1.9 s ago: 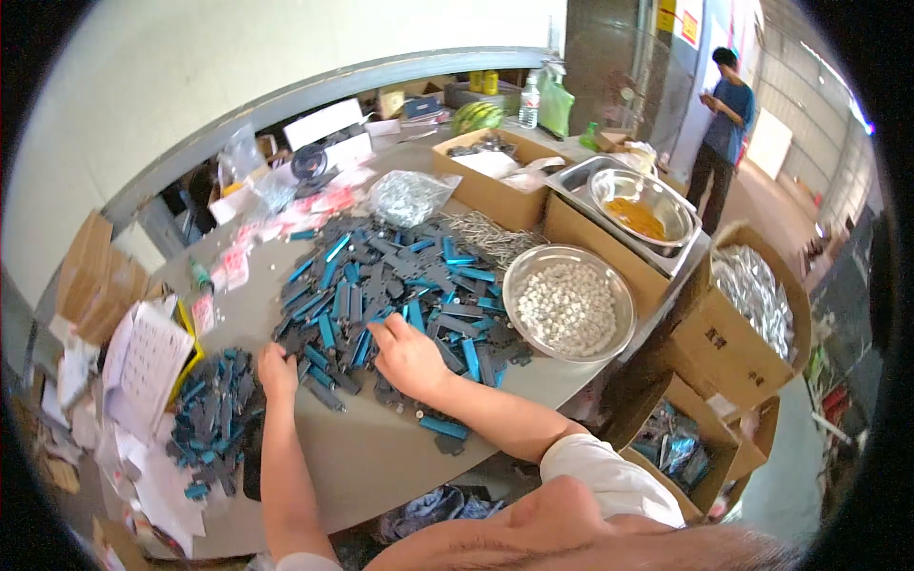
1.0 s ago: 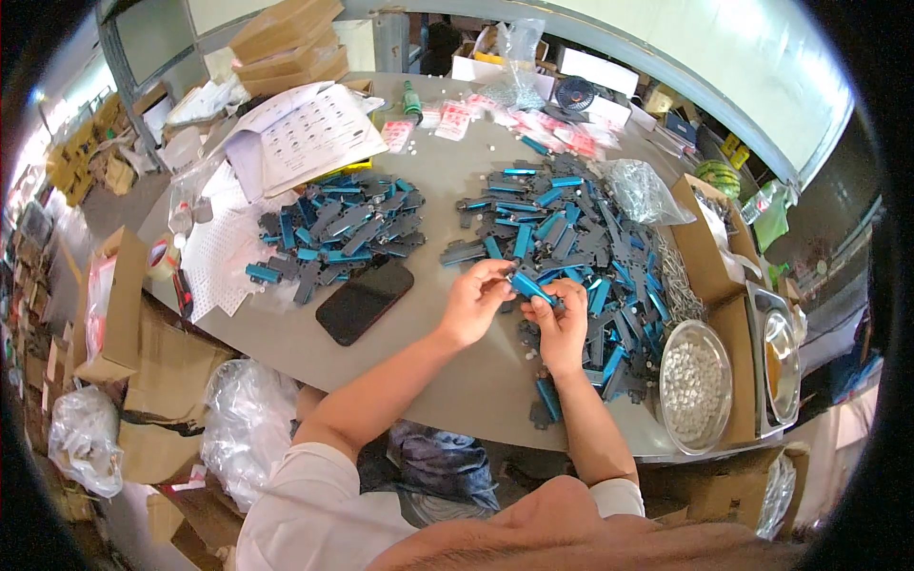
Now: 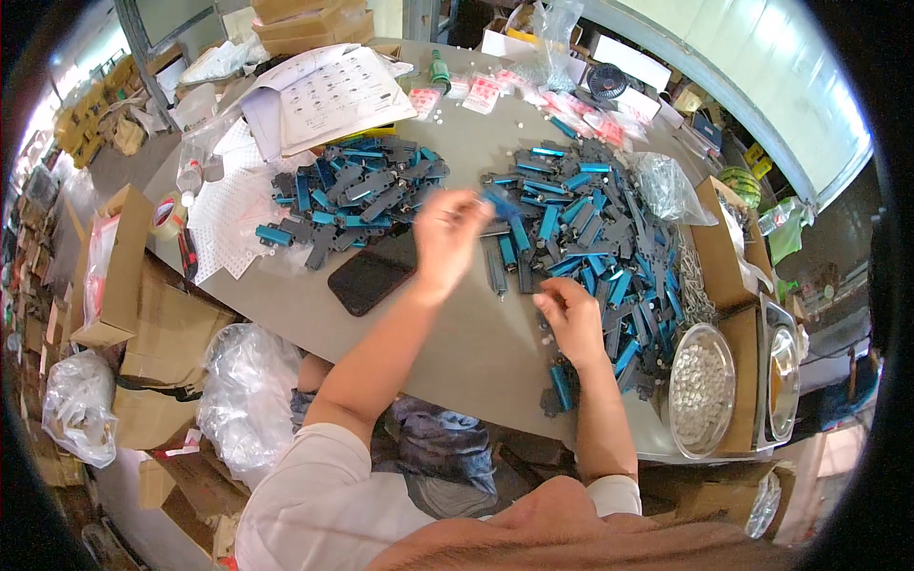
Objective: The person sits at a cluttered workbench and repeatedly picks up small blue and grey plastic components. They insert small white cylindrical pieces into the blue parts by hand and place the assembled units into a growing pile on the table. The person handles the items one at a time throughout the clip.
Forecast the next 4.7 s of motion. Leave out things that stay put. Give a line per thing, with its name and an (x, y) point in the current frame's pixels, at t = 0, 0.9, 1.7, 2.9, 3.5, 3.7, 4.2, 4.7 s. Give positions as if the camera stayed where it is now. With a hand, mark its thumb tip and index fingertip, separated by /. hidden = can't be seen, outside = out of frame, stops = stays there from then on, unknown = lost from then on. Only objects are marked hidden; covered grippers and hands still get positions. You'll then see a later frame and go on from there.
blue plastic housing: (566, 267) (569, 284) (566, 276) (587, 261) hidden hidden hidden hidden
blue plastic housing: (496, 267) (496, 267) (496, 267) (496, 267) (510, 291) (522, 300) (609, 304) (595, 275)
grey plastic plate: hidden hidden hidden hidden hidden hidden (496, 199) (547, 270)
left hand: (487, 214)/(481, 203) (478, 239)/(478, 217) (535, 277)/(546, 257) (521, 252)/(519, 225) (460, 201)/(446, 177) (495, 236)/(500, 220) (489, 207)/(485, 203) (551, 283)/(554, 261)
right hand: (540, 296)/(548, 295) (559, 303)/(575, 252) (571, 286)/(582, 274) (591, 276)/(587, 278) (506, 325)/(506, 311) (527, 318)/(527, 315) (571, 291)/(573, 281) (566, 283)/(580, 277)

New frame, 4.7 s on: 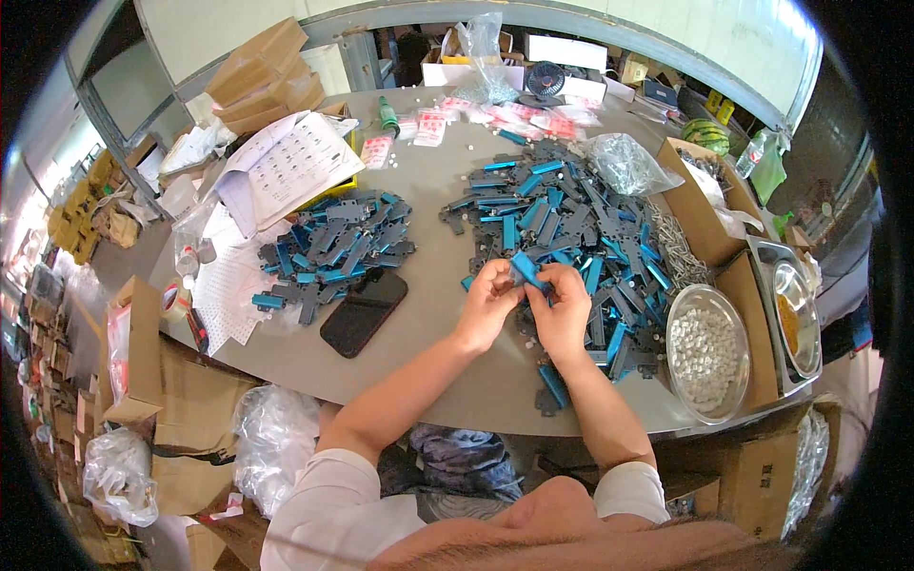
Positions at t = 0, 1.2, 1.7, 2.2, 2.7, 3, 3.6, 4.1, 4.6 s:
blue plastic housing: (528, 271) (503, 274) hidden hidden hidden hidden hidden hidden hidden
blue plastic housing: hidden hidden hidden (549, 299) (542, 281) (538, 277) (523, 282) (515, 287) (515, 279)
blue plastic housing: (470, 284) (470, 284) (470, 284) (470, 284) (469, 312) (466, 319) (461, 328) stops
grey plastic plate: hidden hidden hidden hidden (474, 269) (474, 286) (473, 302) hidden hidden
left hand: (519, 289)/(517, 268) (492, 263)/(500, 253) (384, 226)/(370, 208) (462, 272)/(470, 247) (470, 282)/(469, 255) (465, 295)/(466, 273) (455, 303)/(457, 284) (503, 287)/(503, 258) (504, 280)/(506, 257)
right hand: (533, 285)/(544, 276) (520, 292)/(530, 292) (534, 318)/(535, 291) (555, 314)/(555, 287) (553, 295)/(552, 273) (548, 288)/(545, 268) (533, 292)/(525, 278) (518, 294)/(519, 287) (522, 295)/(532, 285)

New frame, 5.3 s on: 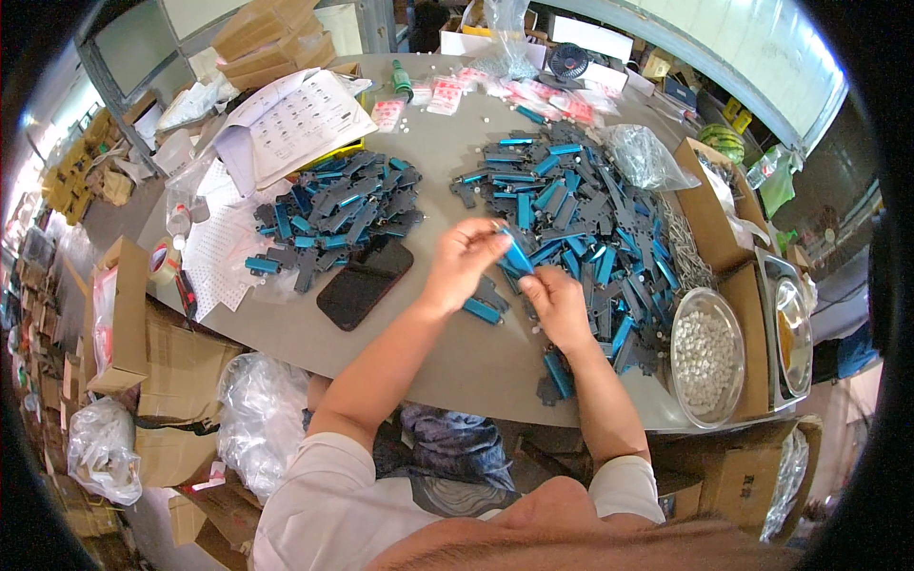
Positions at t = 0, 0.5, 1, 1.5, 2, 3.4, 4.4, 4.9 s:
blue plastic housing: (481, 310) (481, 312) (553, 258) (541, 271) (540, 268) hidden hidden hidden
grey plastic plate: (490, 293) (490, 293) (510, 273) (541, 259) (539, 259) hidden hidden hidden
grey plastic plate: hidden hidden hidden hidden hidden (465, 184) (472, 192) (527, 257)
left hand: (496, 232)/(494, 224) (469, 259)/(468, 238) (497, 283)/(502, 267) (524, 268)/(535, 254) (532, 286)/(539, 253) (378, 189)/(366, 181) (461, 196)/(463, 183) (505, 251)/(515, 241)
right hand: (518, 288)/(527, 285) (509, 321)/(499, 295) (543, 275)/(565, 240) (549, 267)/(562, 250) (549, 268)/(566, 252) (558, 294)/(554, 276) (558, 262)/(561, 253) (550, 262)/(549, 257)

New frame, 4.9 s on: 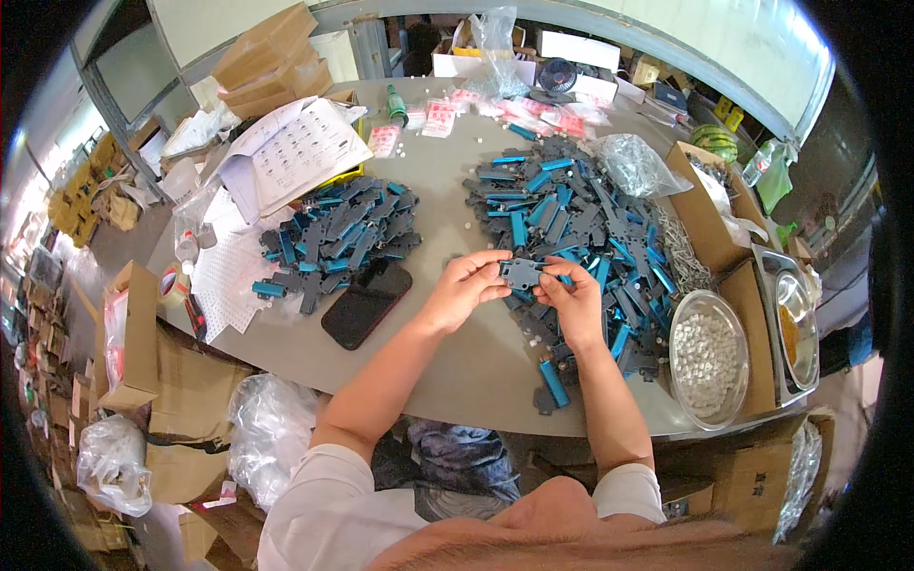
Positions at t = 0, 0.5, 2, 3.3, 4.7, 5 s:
grey plastic plate: (521, 273) (517, 276) (497, 269) hidden hidden hidden
blue plastic housing: (548, 278) (528, 287) (508, 272) hidden hidden hidden
left hand: (499, 268)/(509, 258) (502, 274)/(505, 263) (502, 281)/(507, 249) (364, 209)/(358, 187) (456, 213)/(451, 190) (471, 224)/(465, 209)
right hand: (544, 276)/(543, 271) (537, 281)/(539, 289) (523, 298)/(522, 274) (559, 266)/(573, 247) (501, 313)/(505, 295) (508, 312)/(518, 299)

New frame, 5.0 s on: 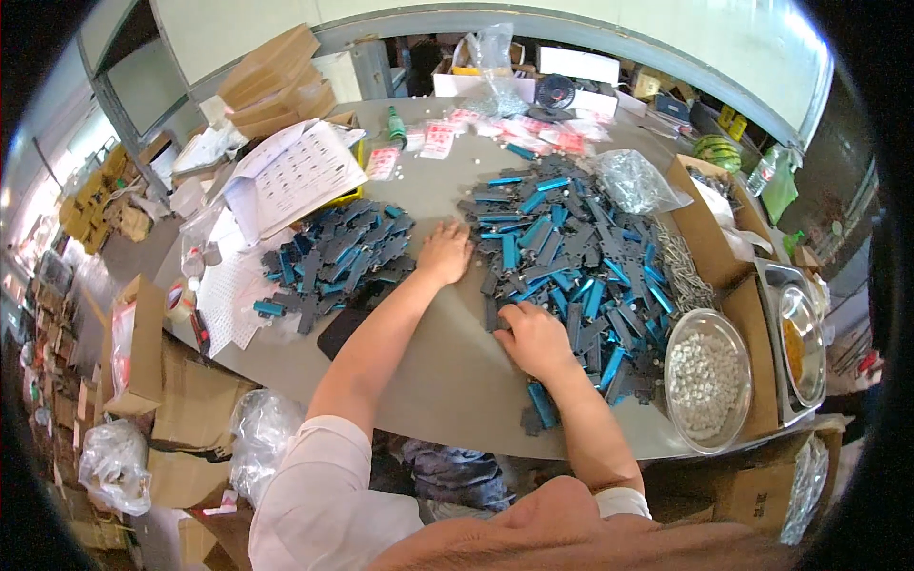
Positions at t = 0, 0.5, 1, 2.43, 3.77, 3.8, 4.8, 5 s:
blue plastic housing: (491, 313) (488, 312) (493, 312) (496, 291) (504, 288) (499, 287) hidden hidden
left hand: (469, 245)/(465, 230) (459, 224)/(470, 203) (497, 220)/(496, 199) (482, 270)/(514, 268) (488, 269)/(518, 264) (487, 269)/(516, 265) (509, 308)/(497, 272) (489, 315)/(482, 266)
right hand: (502, 334)/(512, 321) (501, 334)/(510, 323) (501, 333)/(506, 320) (529, 299)/(529, 274) (515, 305)/(522, 319) (514, 305)/(522, 321) (537, 304)/(529, 275) (533, 301)/(526, 286)

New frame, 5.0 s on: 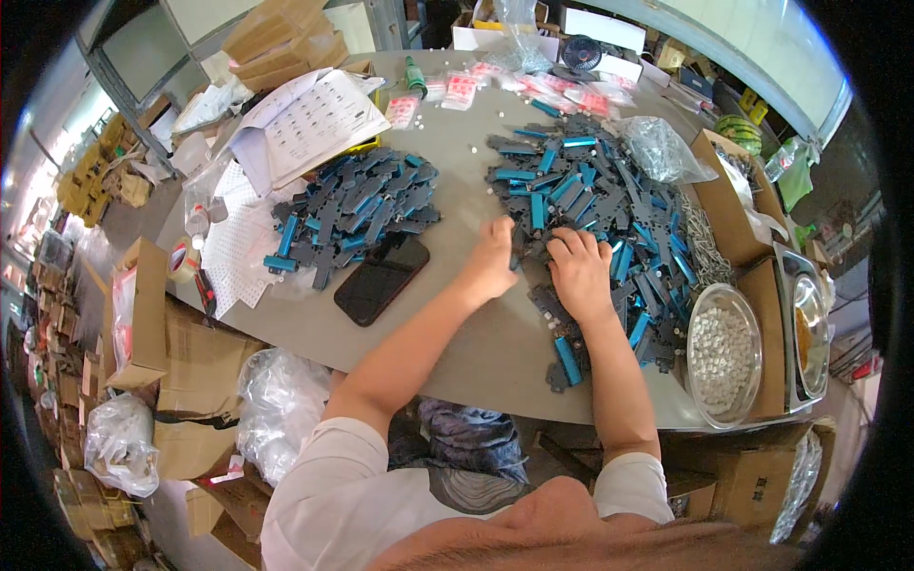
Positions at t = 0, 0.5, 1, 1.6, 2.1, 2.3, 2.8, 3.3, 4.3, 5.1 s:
blue plastic housing: (516, 246) (503, 237) (520, 249) (524, 236) (493, 211) hidden hidden hidden hidden hidden
grey plastic plate: hidden hidden (536, 246) (534, 240) (484, 202) hidden hidden hidden hidden hidden
blue plastic housing: hidden hidden hidden hidden hidden (558, 247) (583, 243) (567, 230) (547, 242) (536, 241)
blue plastic housing: (537, 211) (537, 211) (537, 211) (537, 211) (537, 211) (537, 211) (538, 216) (515, 224) (468, 241) hidden
left hand: (512, 272)/(507, 221) (511, 233)/(509, 219) (505, 214)/(534, 224) (522, 227)/(538, 225) (484, 203)/(495, 202) (402, 167)/(408, 165) (511, 208)/(517, 197) (519, 231)/(523, 224) (531, 246)/(537, 218) (520, 228)/(522, 218)
right hand: (560, 260)/(554, 245) (569, 254)/(569, 246) (553, 254)/(551, 263) (542, 257)/(553, 267) (572, 246)/(589, 236) (570, 252)/(594, 235) (589, 244)/(599, 231) (579, 237)/(582, 235) (557, 251)/(554, 242) (544, 257)/(547, 269)

